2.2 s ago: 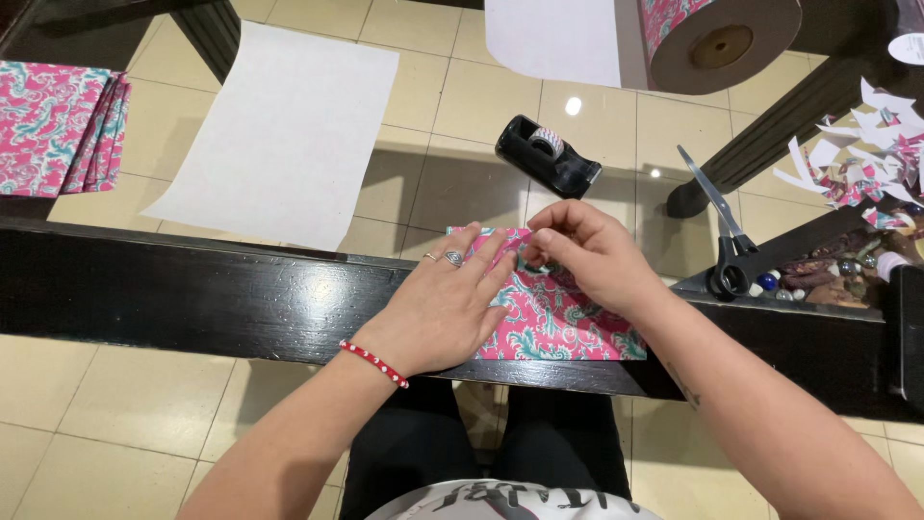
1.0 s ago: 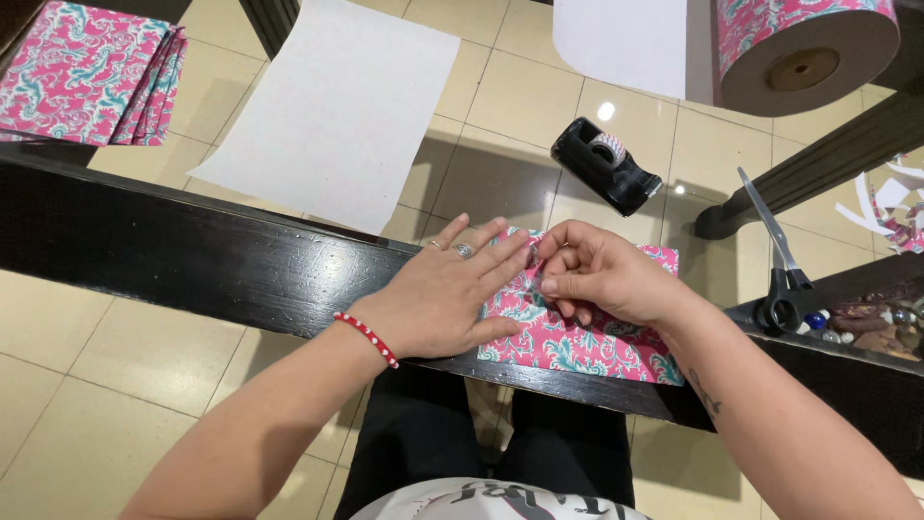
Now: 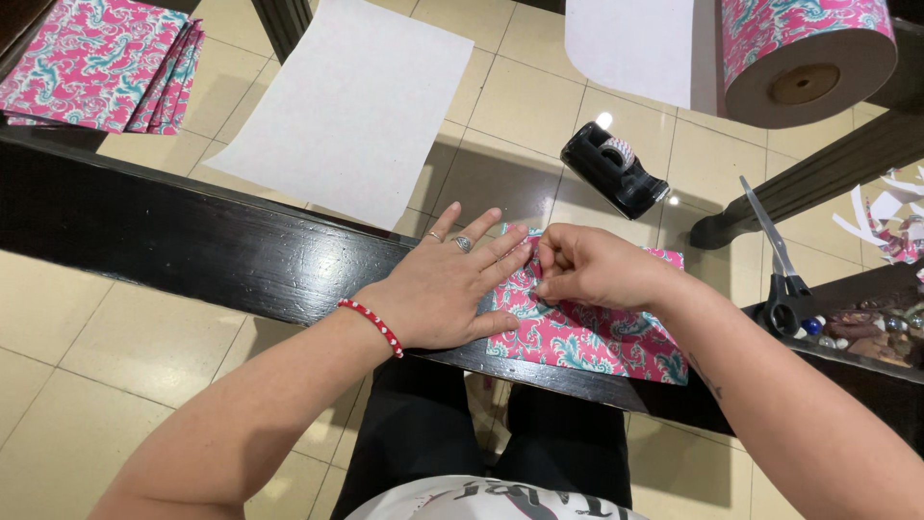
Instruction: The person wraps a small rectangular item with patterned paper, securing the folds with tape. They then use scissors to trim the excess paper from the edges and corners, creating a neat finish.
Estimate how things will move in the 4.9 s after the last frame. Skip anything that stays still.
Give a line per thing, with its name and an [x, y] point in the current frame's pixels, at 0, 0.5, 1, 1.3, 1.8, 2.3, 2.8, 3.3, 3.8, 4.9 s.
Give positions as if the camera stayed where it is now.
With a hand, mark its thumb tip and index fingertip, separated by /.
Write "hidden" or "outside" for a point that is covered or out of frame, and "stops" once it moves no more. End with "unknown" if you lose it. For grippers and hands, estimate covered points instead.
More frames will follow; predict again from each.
left hand: [519, 322]/[530, 248] [520, 323]/[529, 248] [522, 323]/[533, 248] [523, 326]/[542, 250] [529, 337]/[532, 286] [548, 335]/[545, 286] [591, 322]/[584, 258] [632, 262]/[643, 214] [628, 228]/[638, 185] [619, 221]/[655, 197]
right hand: [537, 291]/[537, 273] [540, 291]/[539, 271] [539, 288]/[558, 281] [541, 295]/[570, 287] [585, 279]/[594, 280] [606, 352]/[616, 303] [569, 332]/[612, 260] [668, 187]/[668, 179] [637, 187]/[640, 189] [678, 223]/[680, 226]

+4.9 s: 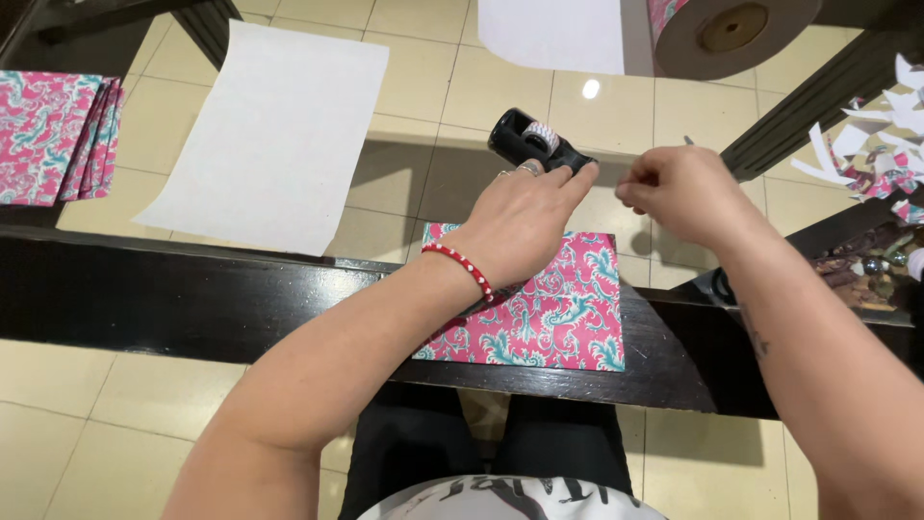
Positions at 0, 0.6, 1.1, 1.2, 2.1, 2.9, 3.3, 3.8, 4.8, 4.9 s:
left hand: [552, 204]/[586, 172] [524, 317]/[517, 249] [525, 314]/[515, 253] [525, 314]/[515, 252] [529, 316]/[516, 252] [527, 314]/[518, 250] [527, 321]/[532, 263] [538, 335]/[523, 268] [523, 339]/[481, 232] [522, 339]/[477, 230]
right hand: [623, 192]/[628, 194] [600, 276]/[592, 273] [531, 291]/[517, 276] [531, 292]/[519, 271] [521, 293]/[521, 273] [542, 278]/[547, 269] [523, 367]/[520, 305] [506, 346]/[537, 256] [507, 342]/[584, 237] [512, 343]/[592, 237]

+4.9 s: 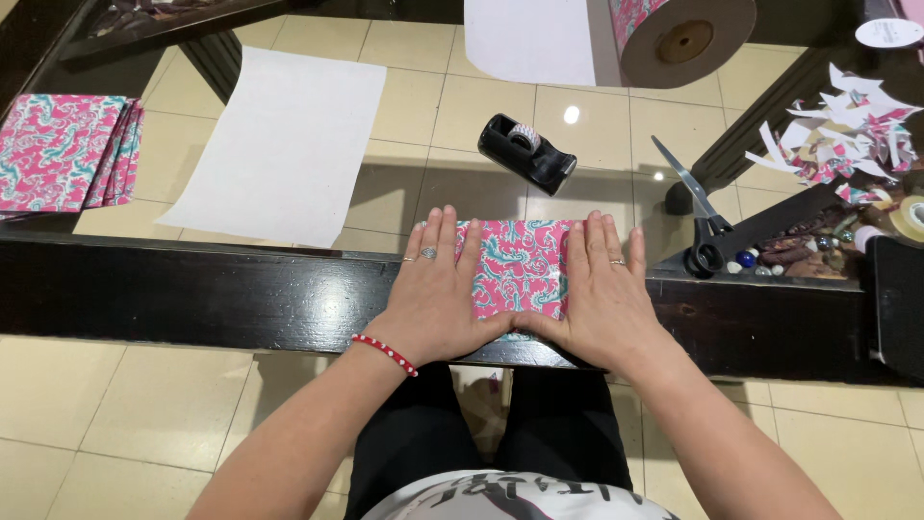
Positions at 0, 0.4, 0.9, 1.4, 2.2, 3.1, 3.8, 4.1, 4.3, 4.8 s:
pink and teal patterned paper packet: [517, 280] [511, 283] [510, 285] [513, 294] [519, 287] [519, 290] [517, 298] [526, 320] [527, 310] [529, 294]
left hand: [516, 321]/[472, 225] [518, 385]/[517, 340] [513, 383]/[500, 356] [476, 377]/[463, 367] [503, 297]/[506, 270] [505, 299]/[497, 239] [471, 394]/[487, 320] [453, 361]/[477, 343] [449, 356]/[470, 333] [482, 304]/[484, 242]
right hand: [507, 326]/[576, 229] [511, 420]/[523, 343] [506, 425]/[516, 355] [530, 403]/[538, 354] [567, 308]/[560, 264] [539, 198]/[581, 120] [565, 400]/[569, 311] [596, 385]/[582, 353] [615, 364]/[597, 339] [598, 308]/[600, 291]

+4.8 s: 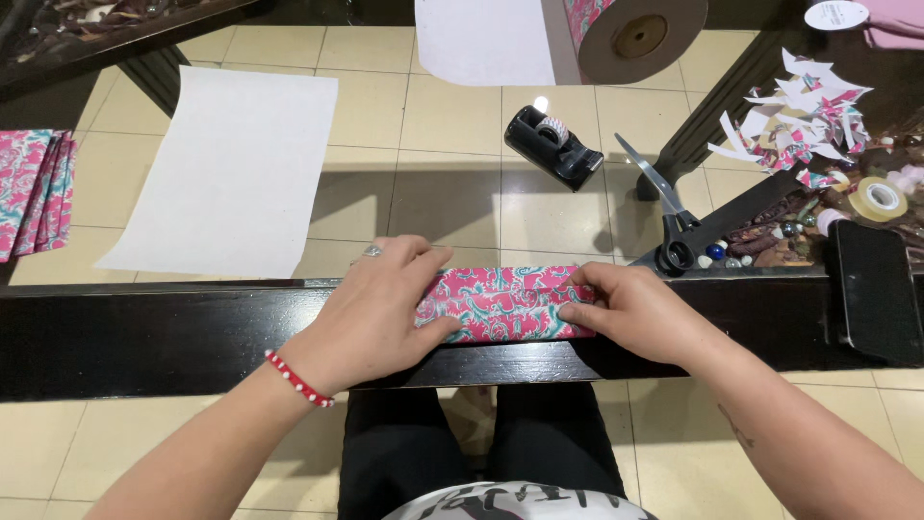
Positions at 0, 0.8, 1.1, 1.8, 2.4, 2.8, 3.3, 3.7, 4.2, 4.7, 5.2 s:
pink and teal patterned paper packet: [500, 303] [505, 307] [510, 306] [510, 314] [504, 312] [503, 309] [506, 310] [515, 309] [527, 296] [522, 296] [517, 295]
black-handled scissors: [671, 208] [671, 208] [671, 208] [671, 208] [671, 208] [671, 208] [671, 208] [671, 208] [668, 205] [699, 219] [726, 215]
left hand: [449, 322]/[448, 255] [514, 346]/[506, 288] [532, 343]/[526, 286] [558, 300]/[554, 296] [556, 291]/[553, 294] [566, 289]/[564, 291] [570, 287]/[560, 297] [587, 290]/[574, 301] [599, 280]/[589, 292] [595, 274]/[587, 285] [591, 273]/[587, 282]
right hand: [570, 312]/[571, 294] [581, 310]/[593, 244] [585, 311]/[591, 278] [602, 300]/[601, 290] [605, 294]/[604, 293] [604, 291]/[602, 294] [605, 292]/[604, 287] [613, 291]/[610, 293] [650, 237]/[700, 218] [705, 238]/[720, 235] [722, 236]/[738, 224]

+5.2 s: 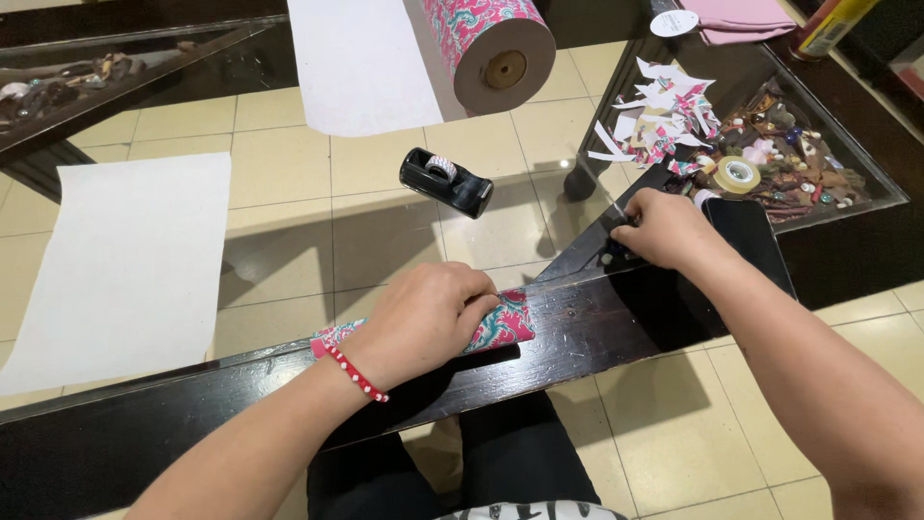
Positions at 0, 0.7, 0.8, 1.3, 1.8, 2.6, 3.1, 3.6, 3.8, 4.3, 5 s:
pink and teal patterned paper packet: [423, 332] [425, 331] [425, 331] [432, 332] [461, 326] [565, 266] [585, 237] [573, 249] [575, 271] [558, 311] [559, 324]
black-handled scissors: [618, 212] [566, 285] [564, 288] [591, 307] [606, 314] [683, 263] [703, 234] [722, 214] [696, 219] [641, 259] [617, 263]
left hand: [485, 297]/[487, 306] [487, 296]/[492, 302] [486, 297]/[491, 302] [498, 298]/[494, 308] [525, 296]/[515, 311] [622, 231]/[605, 243] [638, 206]/[624, 216] [631, 219]/[618, 231] [633, 242]/[627, 248] [571, 304]/[566, 290] [508, 303]/[510, 310]
right hand: [615, 233]/[629, 219] [595, 313]/[578, 297] [595, 322]/[579, 300] [624, 349]/[606, 309] [636, 356]/[623, 316] [705, 303]/[692, 276] [720, 269]/[708, 257] [731, 256]/[720, 234] [668, 268]/[688, 217] [622, 306]/[636, 255] [623, 312]/[627, 263]

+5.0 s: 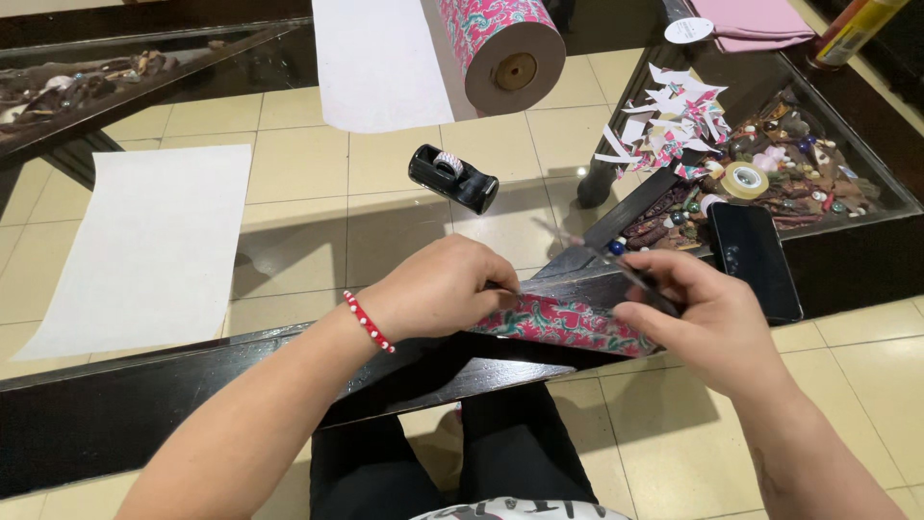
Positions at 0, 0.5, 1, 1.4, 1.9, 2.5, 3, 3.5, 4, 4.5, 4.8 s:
pink and teal patterned paper packet: [556, 321] [553, 327] [520, 311] [518, 329] [521, 335] [516, 341] [516, 343] [525, 342] [535, 323] [572, 309] [583, 306]
black-handled scissors: [614, 263] [540, 278] [544, 254] [558, 231] [548, 230] [546, 227] [553, 202] [573, 196] [641, 255] [667, 288] [671, 289]
left hand: [506, 298]/[508, 305] [534, 281]/[534, 269] [522, 260]/[509, 234] [541, 275]/[530, 250] [547, 259]/[535, 242] [549, 263]/[537, 250] [552, 266]/[535, 257] [555, 266]/[541, 259] [566, 250]/[555, 248] [613, 240]/[601, 234] [628, 242]/[623, 235]
right hand: [620, 312]/[627, 265] [561, 316]/[554, 275] [537, 301]/[546, 257] [545, 278]/[560, 234] [539, 276]/[549, 233] [539, 274]/[553, 228] [540, 254]/[551, 212] [554, 253]/[569, 210] [649, 301]/[645, 269] [685, 331]/[674, 294] [686, 326]/[672, 293]

